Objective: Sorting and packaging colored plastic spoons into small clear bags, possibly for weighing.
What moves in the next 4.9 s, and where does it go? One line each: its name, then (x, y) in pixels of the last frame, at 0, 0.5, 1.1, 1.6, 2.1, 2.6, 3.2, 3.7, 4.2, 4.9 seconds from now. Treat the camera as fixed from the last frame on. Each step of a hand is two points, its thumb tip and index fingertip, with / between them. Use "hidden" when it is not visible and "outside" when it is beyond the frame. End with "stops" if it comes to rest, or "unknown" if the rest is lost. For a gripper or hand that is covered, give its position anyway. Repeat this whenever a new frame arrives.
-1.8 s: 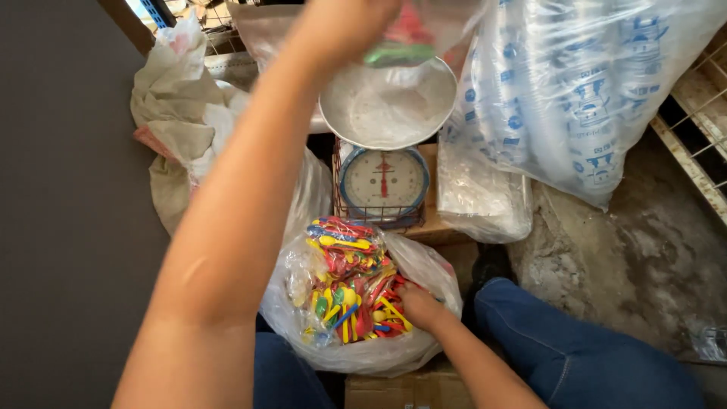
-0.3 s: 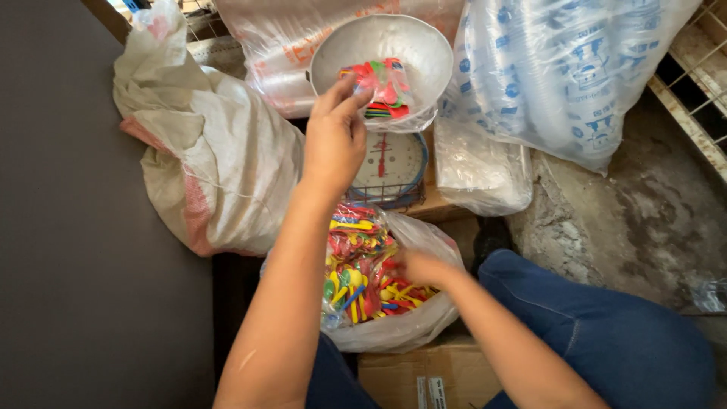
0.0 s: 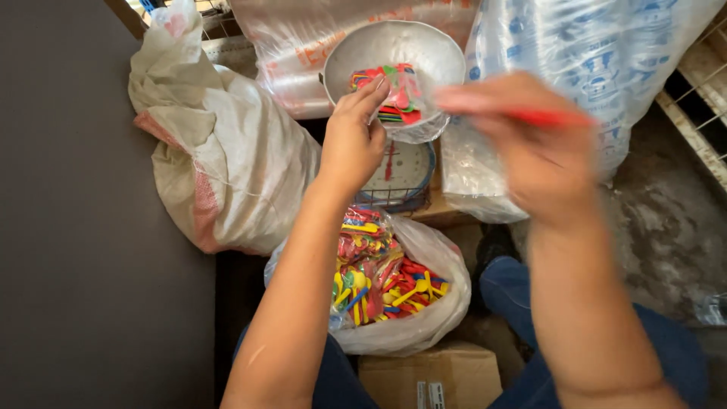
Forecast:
small clear bag of colored spoons: (390, 94) (390, 89) (408, 189) (399, 174) (435, 274) (440, 240) (437, 285) (370, 162) (432, 163) (403, 205)
left hand: (372, 121)/(385, 83) (366, 140)/(388, 105) (353, 20)/(336, 24) (399, 114)/(387, 60) (536, 106)/(518, 96) (366, 92)/(379, 102) (395, 258)/(386, 246) (429, 228)/(451, 243) (416, 177)/(410, 163) (428, 213)/(419, 203)
right hand: (465, 118)/(456, 106) (461, 125)/(430, 98) (486, 26)/(469, 20) (503, 85)/(492, 74) (428, 266)/(370, 240) (408, 178)/(417, 198) (428, 257)/(433, 251) (415, 171)/(406, 156) (435, 157)/(425, 148) (420, 201)/(412, 196)

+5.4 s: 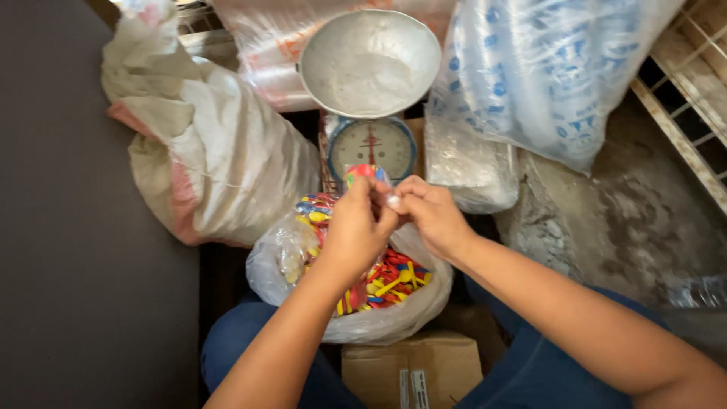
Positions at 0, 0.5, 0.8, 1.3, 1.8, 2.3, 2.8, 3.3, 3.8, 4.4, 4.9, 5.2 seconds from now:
small clear bag of colored spoons: (368, 187) (403, 237) (396, 254) (439, 213) (460, 226) (475, 222) stops
small clear bag of colored spoons: (318, 211) (318, 211) (318, 211) (318, 211) (318, 211) (318, 211) (318, 211) (360, 119) (366, 212) (403, 240) (471, 190) (428, 196)
left hand: (392, 204)/(383, 195) (396, 212)/(393, 204) (389, 205)/(385, 200) (446, 247)/(430, 185) (376, 266)/(362, 231) (372, 278)/(363, 232) (351, 267)/(338, 230) (358, 249)/(346, 219) (353, 237)/(345, 224) (364, 261)/(347, 211) (390, 234)/(396, 211) (394, 243)/(400, 208)
right hand: (397, 201)/(392, 202) (412, 188)/(405, 193) (403, 210)/(397, 220) (421, 154)/(426, 184) (467, 189)/(468, 201) (464, 183)/(467, 170) (475, 160)/(481, 138) (362, 224)/(363, 203) (403, 270)/(398, 255) (412, 229)/(413, 216) (433, 190)/(414, 168) (434, 147)/(424, 148)

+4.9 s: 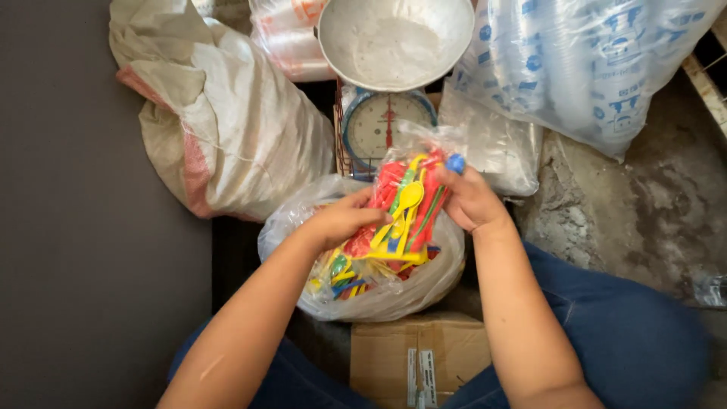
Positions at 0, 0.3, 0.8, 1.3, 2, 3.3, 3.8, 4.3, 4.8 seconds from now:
small clear bag of colored spoons: (406, 208) (409, 203) (430, 183) (396, 7) (385, 37) (372, 38) (377, 36) stops
bunch of red and yellow spoons: hidden hidden hidden hidden hidden (406, 232) (398, 216) (420, 183) (414, 175)
left hand: (392, 221)/(400, 198) (395, 232)/(404, 195) (378, 93)/(420, 56) (357, 14)/(358, 20) (380, 82)/(378, 74) (361, 75)/(372, 64) (352, 86)/(364, 79) (393, 178)/(377, 140) (392, 185)/(386, 156)
right hand: (438, 178)/(420, 154) (441, 134)/(430, 135) (516, 56)/(491, 32) outside (385, 235)/(384, 212) (407, 252)/(414, 241) (397, 230)/(401, 218) (409, 190)/(403, 188) (404, 172)/(398, 172)

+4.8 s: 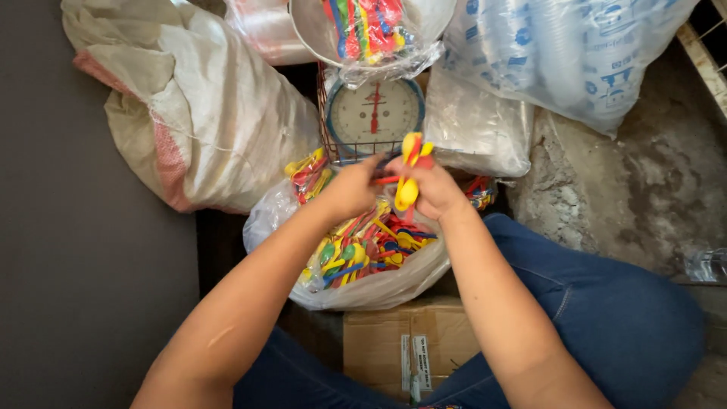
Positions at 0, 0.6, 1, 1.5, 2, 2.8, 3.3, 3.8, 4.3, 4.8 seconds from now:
small clear bag of colored spoons: (369, 28) (369, 28) (369, 28) (359, 26) (363, 30) (349, 35) (376, 37) (362, 28) stops
bunch of red and yellow spoons: (410, 170) (433, 163) (447, 127) (404, 63) (392, 62) hidden hidden hidden hidden hidden
left hand: (387, 182)/(381, 152) (366, 164)/(385, 168) (381, 114)/(380, 95) (375, 95)/(382, 36) (362, 88)/(350, 9) (368, 93)/(364, 10) (340, 88)/(372, 63) (343, 88)/(376, 63) (345, 91)/(370, 28) (353, 101)/(376, 31)
right hand: (399, 168)/(393, 168) (424, 149)/(418, 149) (429, 126)/(428, 111) (409, 89)/(423, 90) (429, 84)/(386, 44) (363, 11)/(360, 21) (462, 27)/(425, 21) (400, 218)/(404, 216) (466, 114)/(509, 81) (420, 146)/(420, 148)

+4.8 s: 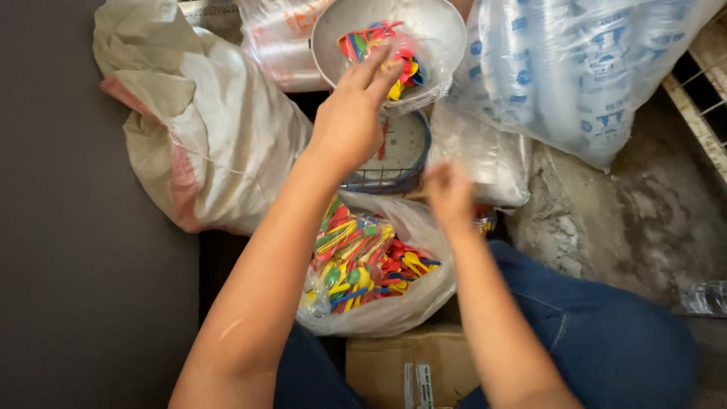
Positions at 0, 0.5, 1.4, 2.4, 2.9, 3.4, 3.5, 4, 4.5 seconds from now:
small clear bag of colored spoons: (384, 57) (387, 60) (430, 95) (435, 280) (458, 276) (463, 233) (474, 229) (486, 301) (419, 250)
left hand: (371, 128)/(398, 64) (357, 121)/(393, 83) unknown
right hand: (429, 172)/(428, 174) (407, 255)/(410, 253) (513, 22)/(489, 32) (402, 252)/(392, 237) (418, 203)/(410, 221) (457, 207)/(451, 205) (450, 211)/(448, 202) (469, 200)/(453, 197) (426, 207)/(415, 193)

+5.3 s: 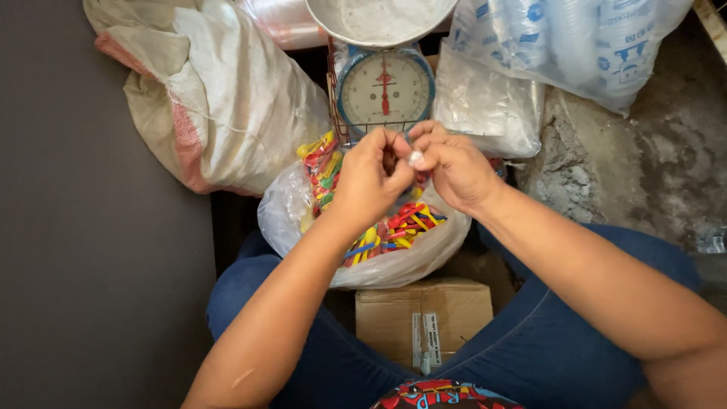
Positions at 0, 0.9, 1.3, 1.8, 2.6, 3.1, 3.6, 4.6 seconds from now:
small clear bag of colored spoons: (407, 193) (409, 213) (428, 208) hidden hidden (466, 188) stops
small clear bag of colored spoons: (323, 165) (323, 165) (323, 165) (348, 205) (354, 221) (376, 216) outside (393, 33)
left hand: (408, 157)/(400, 150) (406, 172)/(393, 147) (429, 234)/(412, 175) (321, 160)/(314, 135) (310, 191)/(322, 193) (306, 138)/(326, 133) outside (387, 61)/(380, 64)
right hand: (425, 153)/(419, 149) (425, 173)/(414, 189) (451, 166)/(444, 179) (436, 201)/(440, 182) (386, 198)/(378, 191) (440, 110)/(431, 106) outside (419, 249)/(421, 246)

